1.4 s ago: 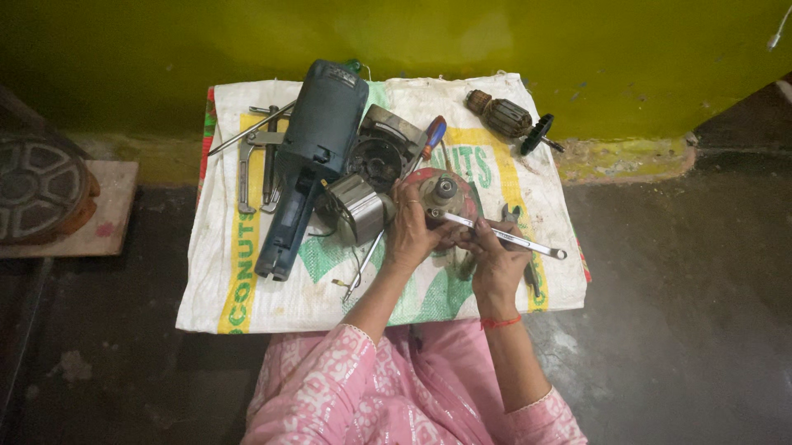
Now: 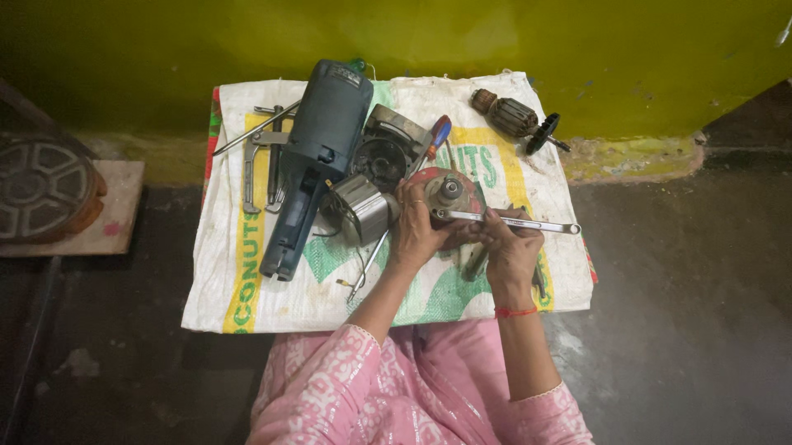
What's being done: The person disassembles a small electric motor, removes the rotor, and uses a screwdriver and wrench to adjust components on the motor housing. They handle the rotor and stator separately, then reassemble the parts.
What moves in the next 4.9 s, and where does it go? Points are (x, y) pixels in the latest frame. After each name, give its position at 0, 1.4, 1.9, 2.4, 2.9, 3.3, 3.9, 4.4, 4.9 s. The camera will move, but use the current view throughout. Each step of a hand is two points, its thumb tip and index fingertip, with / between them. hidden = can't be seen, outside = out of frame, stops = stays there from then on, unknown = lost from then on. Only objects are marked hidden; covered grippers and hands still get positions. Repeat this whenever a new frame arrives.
silver ring wrench: (510, 222) (525, 196) (524, 197) (508, 146) (488, 168) (474, 172) stops
left hand: (466, 224)/(424, 180) (469, 223)/(433, 176) (465, 221)/(437, 175) (465, 224)/(440, 178) (465, 221)/(437, 175) stops
right hand: (491, 212)/(493, 214) (513, 189)/(512, 190) (508, 190)/(506, 193) (485, 157)/(487, 151) (491, 167)/(491, 168) (463, 205)/(466, 196) (460, 201)/(464, 195) (460, 203)/(461, 193) (465, 205)/(459, 192)

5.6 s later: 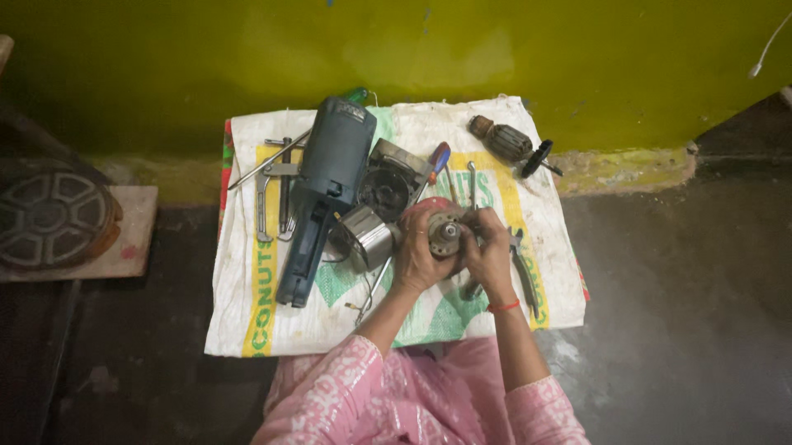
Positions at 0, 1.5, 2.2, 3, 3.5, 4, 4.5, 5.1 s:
red motor housing with metal spindle: (442, 232) (444, 230) (445, 233) (453, 246) (453, 243) (454, 239) stops
left hand: (463, 243)/(433, 205) (461, 247)/(432, 204) (458, 247)/(436, 205) (437, 222)/(461, 222) (436, 212)/(466, 220) (436, 211)/(462, 215) (450, 224)/(451, 204) (470, 253)/(465, 201)
right hand: (462, 228)/(465, 222) (466, 229)/(466, 214) (472, 236)/(465, 218) (500, 229)/(493, 220) (493, 232)/(492, 223) (476, 242)/(491, 219) (482, 248)/(493, 221) (491, 230)/(491, 218)

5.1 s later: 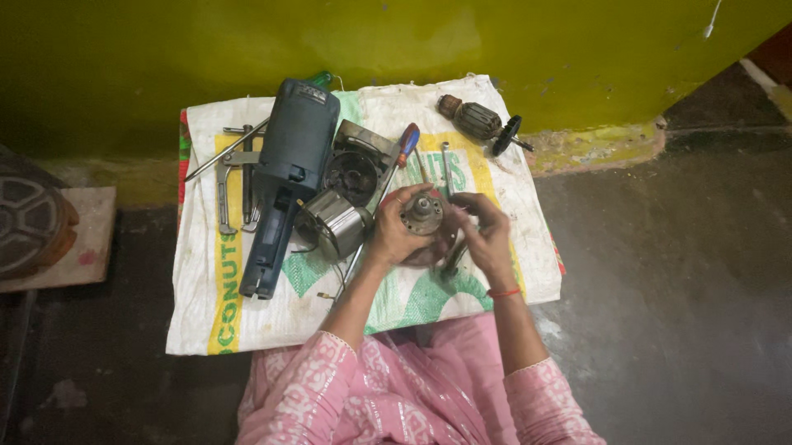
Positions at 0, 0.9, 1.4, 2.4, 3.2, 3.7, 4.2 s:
left hand: (437, 235)/(429, 184) (437, 230)/(416, 186) (442, 233)/(411, 185) (440, 233)/(418, 185) (435, 229)/(415, 191) (420, 198)/(400, 182) (424, 204)/(412, 188)
right hand: (457, 211)/(456, 199) (434, 212)/(437, 200) (437, 219)/(437, 204) (445, 208)/(443, 191) (456, 203)/(455, 193) (445, 211)/(446, 191) (449, 206)/(442, 187)

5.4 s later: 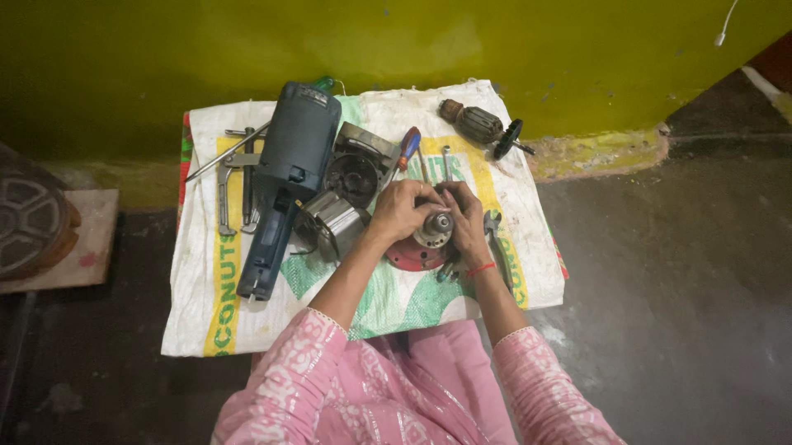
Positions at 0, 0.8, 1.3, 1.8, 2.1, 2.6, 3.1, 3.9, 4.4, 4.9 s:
red motor housing with metal spindle: (427, 235) (427, 234) (420, 234) (415, 235) (414, 235) (424, 230) (420, 224) stops
left hand: (444, 208)/(440, 201) (436, 204)/(441, 205) (429, 207)/(432, 201) (412, 205)/(427, 201) (428, 207)/(421, 202) (428, 198)/(422, 194) (426, 256)/(409, 195) (431, 239)/(406, 191) (434, 234)/(403, 189) (439, 233)/(401, 189)
right hand: (445, 194)/(440, 189) (447, 192)/(439, 189) (434, 202)/(435, 192) (434, 201)/(436, 192) (432, 199)/(434, 193) (449, 224)/(458, 212) (429, 246)/(438, 239) (436, 225)/(442, 220) (438, 222)/(441, 215) (451, 258)/(486, 240)

